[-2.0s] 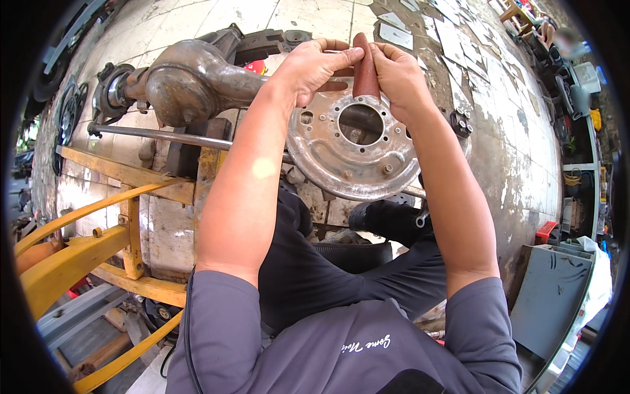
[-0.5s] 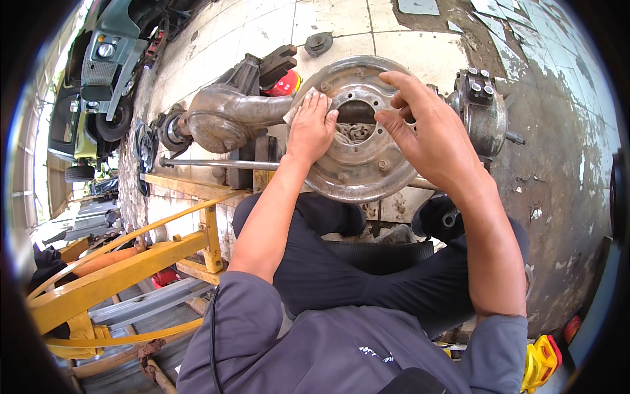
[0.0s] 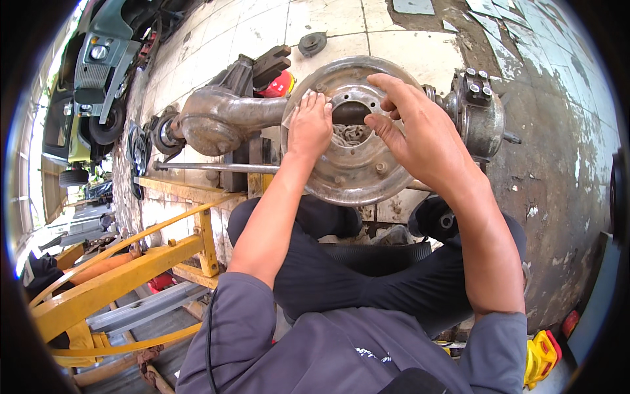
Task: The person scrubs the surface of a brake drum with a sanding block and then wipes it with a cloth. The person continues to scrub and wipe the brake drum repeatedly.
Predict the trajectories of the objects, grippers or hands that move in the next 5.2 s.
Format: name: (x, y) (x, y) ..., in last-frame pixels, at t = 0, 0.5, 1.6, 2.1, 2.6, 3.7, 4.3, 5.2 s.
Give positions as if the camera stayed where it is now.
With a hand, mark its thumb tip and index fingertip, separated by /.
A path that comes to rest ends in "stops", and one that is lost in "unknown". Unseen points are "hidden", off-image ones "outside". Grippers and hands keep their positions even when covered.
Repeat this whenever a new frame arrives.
left hand: (329, 106)/(321, 95) (327, 107)/(322, 97) (306, 114)/(306, 95) (328, 112)/(314, 94) (343, 106)/(315, 91) (343, 106)/(315, 93) (346, 106)/(312, 93) (335, 109)/(312, 94)
right hand: (375, 119)/(379, 81) (376, 118)/(381, 80) (377, 115)/(381, 76) (376, 117)/(380, 77) (371, 125)/(372, 88) (412, 160)/(408, 150) (410, 171)/(402, 144) (411, 163)/(408, 149)

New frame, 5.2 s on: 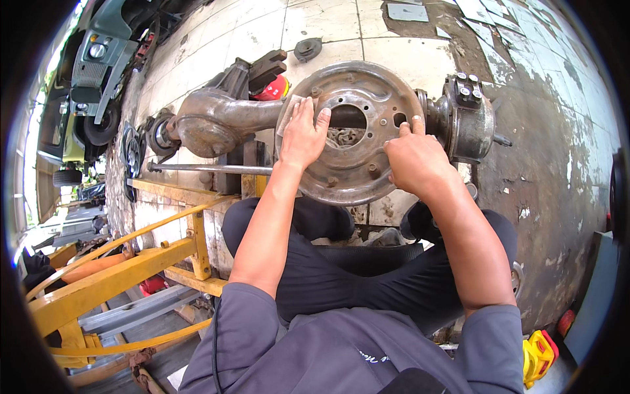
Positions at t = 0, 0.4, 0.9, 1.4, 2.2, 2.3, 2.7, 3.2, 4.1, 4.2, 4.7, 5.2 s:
folded piece of sandpaper: (292, 110) (305, 103) (310, 103) (303, 110) (299, 109) (300, 112) (299, 108) (300, 110) (293, 121) (302, 112) (310, 104) (317, 102)
left hand: (328, 113)/(306, 99) (335, 115)/(307, 99) (342, 112)/(309, 96) (345, 119)/(312, 102) (344, 117)/(311, 98) (344, 120)/(311, 100) (347, 114)/(313, 96) (345, 117)/(315, 98) (340, 120)/(315, 103) (332, 121)/(311, 103) (320, 117)/(311, 102) (327, 108)/(317, 101)

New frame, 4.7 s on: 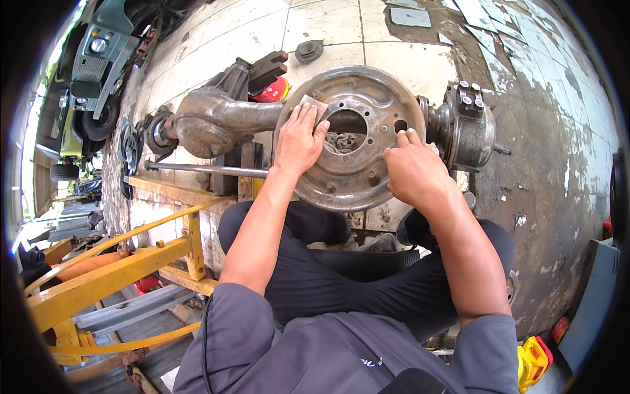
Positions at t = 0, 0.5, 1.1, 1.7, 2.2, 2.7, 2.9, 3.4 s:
left hand: (321, 120)/(313, 105) (329, 111)/(319, 103) (334, 119)/(314, 105) (350, 117)/(312, 101) (347, 118)/(309, 103) (345, 119)/(311, 100) (344, 121)/(310, 101) (338, 118)/(308, 100)

